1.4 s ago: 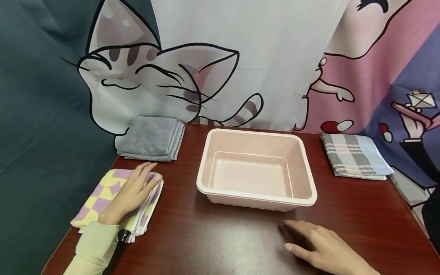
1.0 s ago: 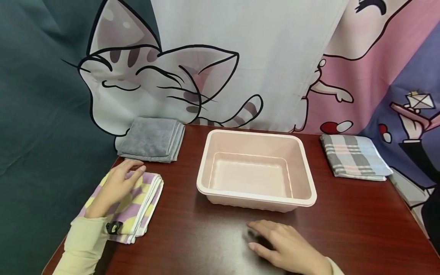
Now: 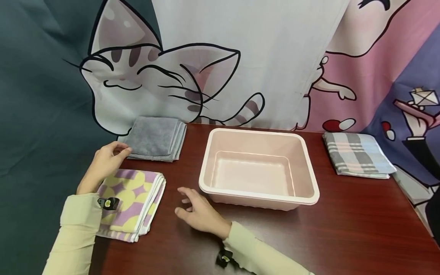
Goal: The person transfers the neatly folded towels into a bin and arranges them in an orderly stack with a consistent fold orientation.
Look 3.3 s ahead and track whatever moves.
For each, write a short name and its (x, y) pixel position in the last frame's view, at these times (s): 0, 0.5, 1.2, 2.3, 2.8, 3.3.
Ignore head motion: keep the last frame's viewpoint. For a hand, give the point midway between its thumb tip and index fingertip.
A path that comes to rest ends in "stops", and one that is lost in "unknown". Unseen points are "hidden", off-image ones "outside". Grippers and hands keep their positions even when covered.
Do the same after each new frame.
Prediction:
folded gray towel: (154, 138) (154, 138) (154, 138) (152, 146) stops
left hand: (126, 147) (116, 144) (122, 145) (123, 156) (124, 148) (132, 148)
right hand: (174, 200) (165, 169) (176, 152) (176, 157) (177, 152) (171, 155)

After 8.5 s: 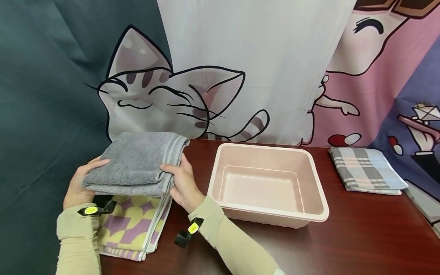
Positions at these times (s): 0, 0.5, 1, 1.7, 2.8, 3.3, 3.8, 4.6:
folded gray towel: (137, 162) (145, 159) (159, 161) (186, 158) (248, 163) (262, 173) stops
right hand: (163, 155) (170, 152) (185, 155) (214, 151) (276, 154) (296, 159) (286, 168) (284, 173)

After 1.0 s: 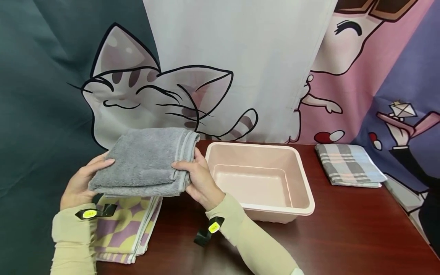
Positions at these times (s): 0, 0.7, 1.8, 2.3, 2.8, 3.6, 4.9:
folded gray towel: (147, 160) (175, 157) (237, 160) (251, 170) (253, 172) (253, 172) (249, 180)
left hand: (109, 157) (140, 149) (200, 145) (221, 158) (226, 163) (229, 169) (228, 183)
right hand: (174, 154) (203, 150) (264, 151) (283, 156) (274, 165) (272, 170) (268, 190)

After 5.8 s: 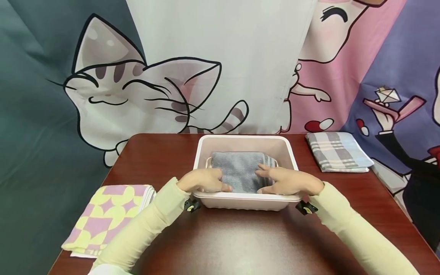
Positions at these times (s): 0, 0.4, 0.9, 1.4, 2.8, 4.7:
folded gray and blue plaid towel: (338, 152) (338, 152) (338, 152) (338, 152) (337, 151) (337, 185)
left hand: (224, 191) (224, 181) (196, 183) (259, 216) (333, 199) (313, 182)
right hand: (256, 182) (261, 180) (288, 176) (328, 173) (366, 155) (359, 194)

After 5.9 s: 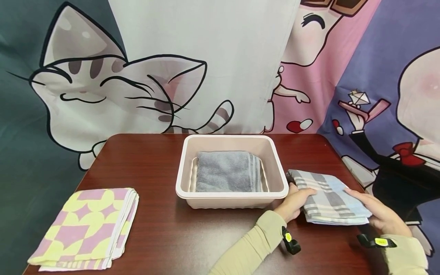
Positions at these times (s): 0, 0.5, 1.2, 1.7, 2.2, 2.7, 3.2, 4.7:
folded gray and blue plaid towel: (329, 197) (336, 196) (347, 189) (345, 179) (329, 170) (307, 164) (283, 161) (231, 167)
left hand: (309, 187) (309, 187) (322, 176) (324, 168) (309, 161) (290, 154) (264, 150) (209, 156)

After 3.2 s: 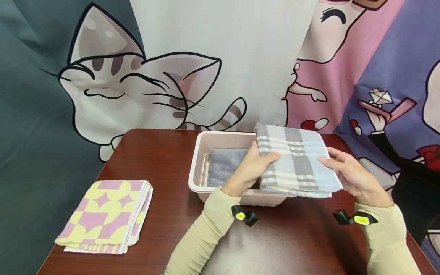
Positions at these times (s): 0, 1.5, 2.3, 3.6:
folded gray and blue plaid towel: (296, 160) (243, 164) stops
left hand: (277, 149) (221, 153) (217, 153) (93, 188)
right hand: (318, 157) (264, 158) (265, 164) (198, 217)

